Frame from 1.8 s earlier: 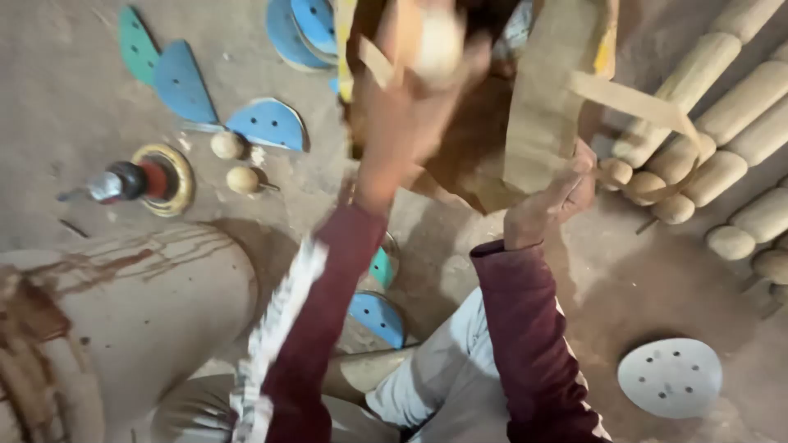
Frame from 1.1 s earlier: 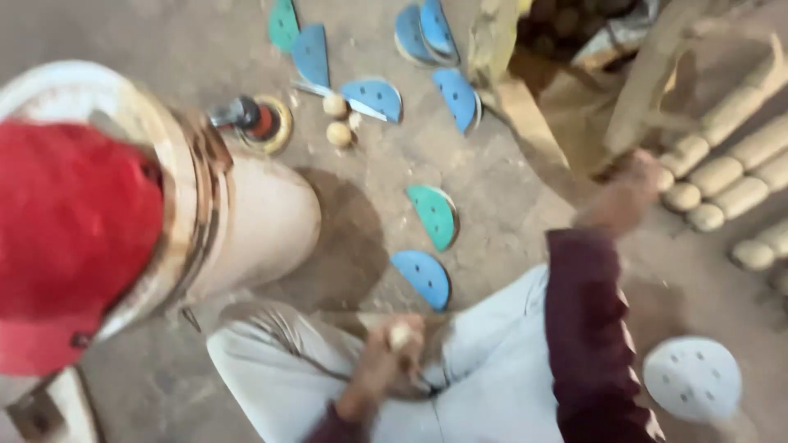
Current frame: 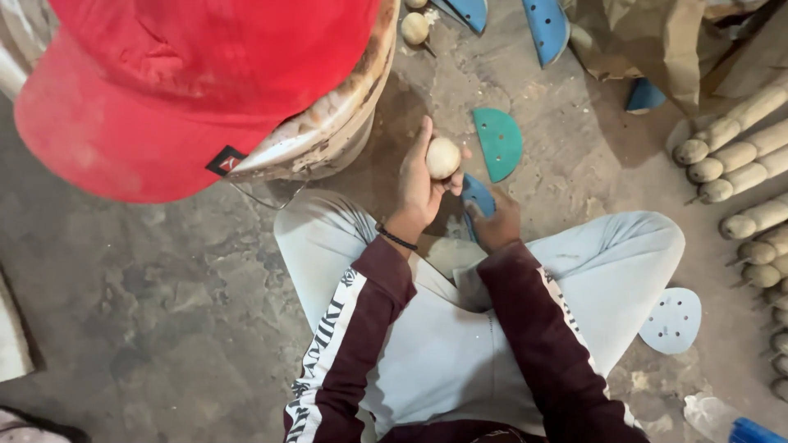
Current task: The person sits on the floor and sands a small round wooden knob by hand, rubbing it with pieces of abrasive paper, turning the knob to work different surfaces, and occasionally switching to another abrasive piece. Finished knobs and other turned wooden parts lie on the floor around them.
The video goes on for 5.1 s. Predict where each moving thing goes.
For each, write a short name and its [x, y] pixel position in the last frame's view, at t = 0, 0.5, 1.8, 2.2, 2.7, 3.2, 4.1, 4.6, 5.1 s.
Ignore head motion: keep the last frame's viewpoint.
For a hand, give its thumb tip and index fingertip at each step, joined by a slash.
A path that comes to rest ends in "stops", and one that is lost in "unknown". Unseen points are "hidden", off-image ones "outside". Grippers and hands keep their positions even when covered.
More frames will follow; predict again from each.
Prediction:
round wooden knob: [442, 158] [480, 151] [503, 180] [502, 182] [507, 179] [504, 174] [498, 176] [496, 176] [505, 175]
folded blue sanding disc: [477, 201] [479, 201] [488, 208] [488, 211] [489, 214] [487, 206] [487, 214] stops
left hand: [422, 123]/[448, 140] [490, 168]/[472, 133] [488, 192]/[503, 151] [499, 213]/[502, 156] [497, 183]/[513, 158] [497, 178]/[511, 151] [496, 184]/[502, 163] [489, 186]/[500, 160] [506, 185]/[504, 152]

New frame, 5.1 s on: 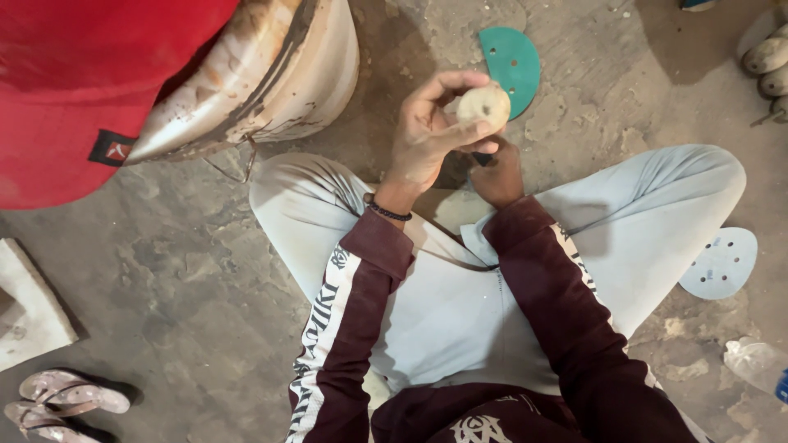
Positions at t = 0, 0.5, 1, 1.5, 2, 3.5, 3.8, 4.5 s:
round wooden knob: [483, 110] [435, 107] [447, 104] [457, 115] [464, 129] [430, 114] [437, 116] [427, 120]
folded blue sanding disc: [484, 156] [484, 128] [501, 136] [493, 155] [480, 145] [451, 141] [457, 131] [489, 184]
left hand: [484, 122]/[480, 79] [443, 85]/[445, 80] [447, 84]/[445, 78] [450, 91]/[462, 97] [450, 107]/[451, 109] [434, 116]/[428, 110] [445, 115]/[438, 121] [405, 90]/[434, 96]
right hand: [467, 155]/[465, 143] [483, 130]/[485, 107] [515, 131]/[509, 98] [494, 160]/[504, 108] [468, 161]/[489, 114] [451, 148]/[462, 102] [457, 146]/[464, 107] [483, 201]/[499, 144]

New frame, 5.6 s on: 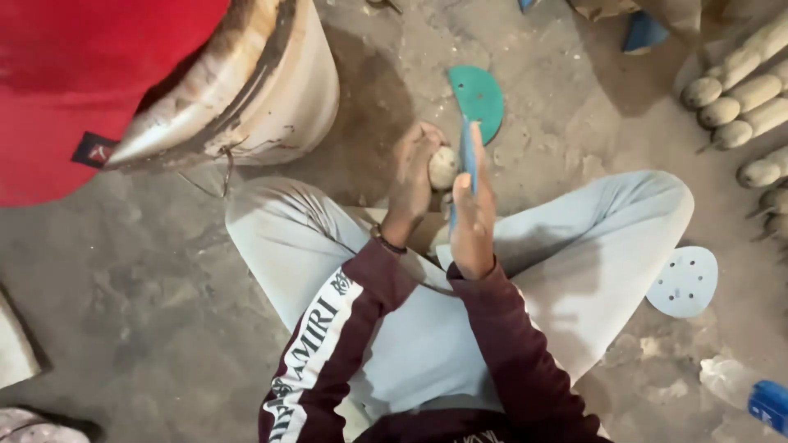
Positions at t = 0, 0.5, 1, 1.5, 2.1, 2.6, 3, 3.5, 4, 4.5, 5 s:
round wooden knob: [443, 167] [452, 158] [461, 161] [450, 156] [442, 163] [444, 168] [445, 171] [439, 164] [433, 156] [427, 148] [424, 145]
folded blue sanding disc: [467, 166] [480, 186] [472, 204] [467, 190] [449, 190] [454, 139] [454, 133] [455, 127] [429, 155] [497, 194] [425, 172]
left hand: [432, 132]/[442, 145] [437, 139]/[463, 139] [457, 158]/[475, 141] [427, 125]/[457, 139] [426, 124]/[443, 155] [449, 156]/[431, 147] [442, 154]/[437, 158] [447, 156]/[443, 155] [449, 159]/[447, 169] [403, 123]/[437, 133] [443, 162]/[442, 144]
right hand: [463, 170]/[471, 120] [489, 186]/[502, 142] [477, 196]/[480, 159] [456, 208]/[480, 165] [431, 210]/[461, 156] [444, 168]/[454, 126] [455, 167]/[460, 129] [447, 155]/[450, 115] [438, 157]/[448, 115] [487, 206]/[507, 163] [419, 178]/[440, 128]

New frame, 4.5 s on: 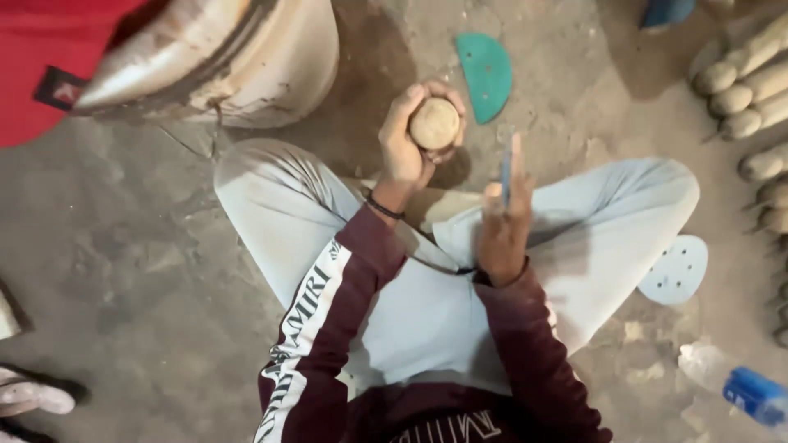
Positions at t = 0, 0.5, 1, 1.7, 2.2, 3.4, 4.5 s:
round wooden knob: [435, 124] [429, 122] [426, 120] [444, 147] hidden [454, 165] hidden
folded blue sanding disc: [506, 176] [434, 149] [435, 141] [514, 179] [467, 142] [494, 159] [479, 124]
left hand: [411, 96]/[447, 109] [447, 142]/[446, 123] [440, 131]/[435, 126] [431, 112]/[458, 134] [435, 132]/[441, 150] [443, 126]/[456, 141] [465, 137]/[457, 146]
right hand: [495, 188]/[517, 144] [427, 155]/[453, 102] [436, 152]/[454, 104] [509, 186]/[521, 152] [450, 165]/[477, 110] [445, 188]/[531, 120] [459, 154]/[480, 108]

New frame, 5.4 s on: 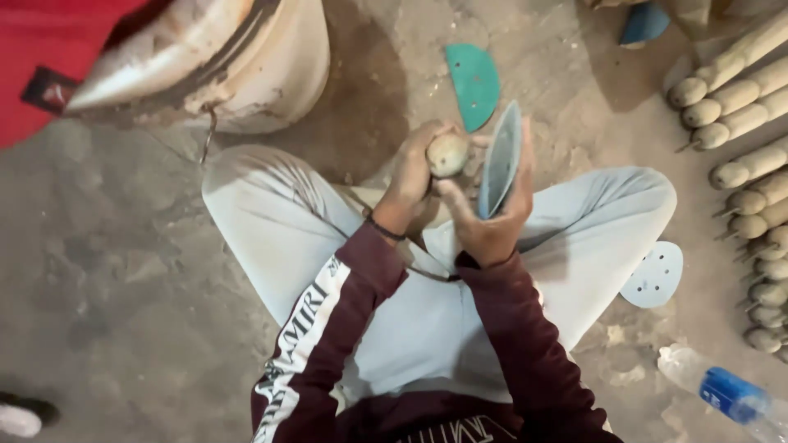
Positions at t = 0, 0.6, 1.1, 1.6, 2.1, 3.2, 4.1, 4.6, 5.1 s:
round wooden knob: [448, 155] [446, 158] [433, 164] [420, 169] [438, 168] [402, 142] [427, 158] [427, 164] [392, 136]
folded blue sanding disc: [500, 160] [461, 151] [434, 143] [495, 171] [474, 162] [448, 172] [486, 170] [442, 141] [407, 170]
left hand: [440, 123]/[458, 138] [438, 134]/[448, 142] [414, 133]/[421, 137] [403, 142]/[428, 149] [428, 142]/[442, 147] [395, 125]/[413, 129] [419, 137]/[437, 145] [410, 153]/[412, 159] [389, 130]/[402, 134]
right hand: [448, 181]/[526, 122] [447, 166]/[478, 115] [427, 155]/[448, 103] [454, 191]/[521, 121] [438, 187]/[496, 124] [458, 188]/[463, 141] [464, 185]/[506, 130] [434, 164]/[455, 115] [426, 191]/[431, 150]

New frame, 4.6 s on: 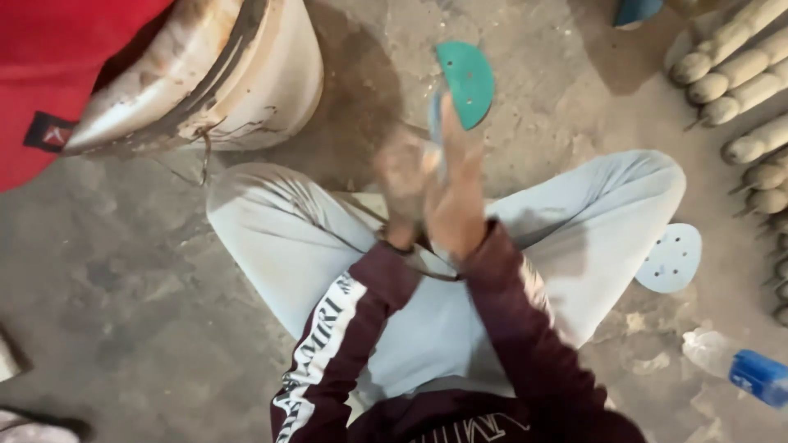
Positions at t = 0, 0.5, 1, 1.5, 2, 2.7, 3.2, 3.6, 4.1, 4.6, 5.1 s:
round wooden knob: [427, 158] [389, 130] [425, 163] [426, 152] [402, 130] [412, 148] [431, 159] [428, 163] [419, 154] [427, 165] [435, 176]
folded blue sanding disc: [437, 133] [405, 164] [456, 149] [438, 160] [411, 144] [449, 149] [475, 152] [470, 154] [430, 157] [447, 111] [452, 131]
left hand: [409, 147]/[412, 153] [386, 125]/[400, 129] [408, 132]/[431, 137] [415, 133]/[428, 138] [413, 144]/[425, 140] [410, 140]/[420, 149] [417, 126]/[437, 134] [419, 133]/[439, 142] [418, 147]/[424, 146] [411, 142]/[427, 149] [425, 148]/[438, 153]
right hand: [430, 157]/[449, 106] [425, 184]/[429, 143] [414, 185]/[482, 98] [428, 171]/[460, 115] [413, 152]/[428, 104] [425, 137]/[433, 84] [423, 187]/[514, 107] [435, 179]/[494, 114] [427, 158]/[446, 106] [425, 151]/[447, 100] [451, 156]/[466, 108]

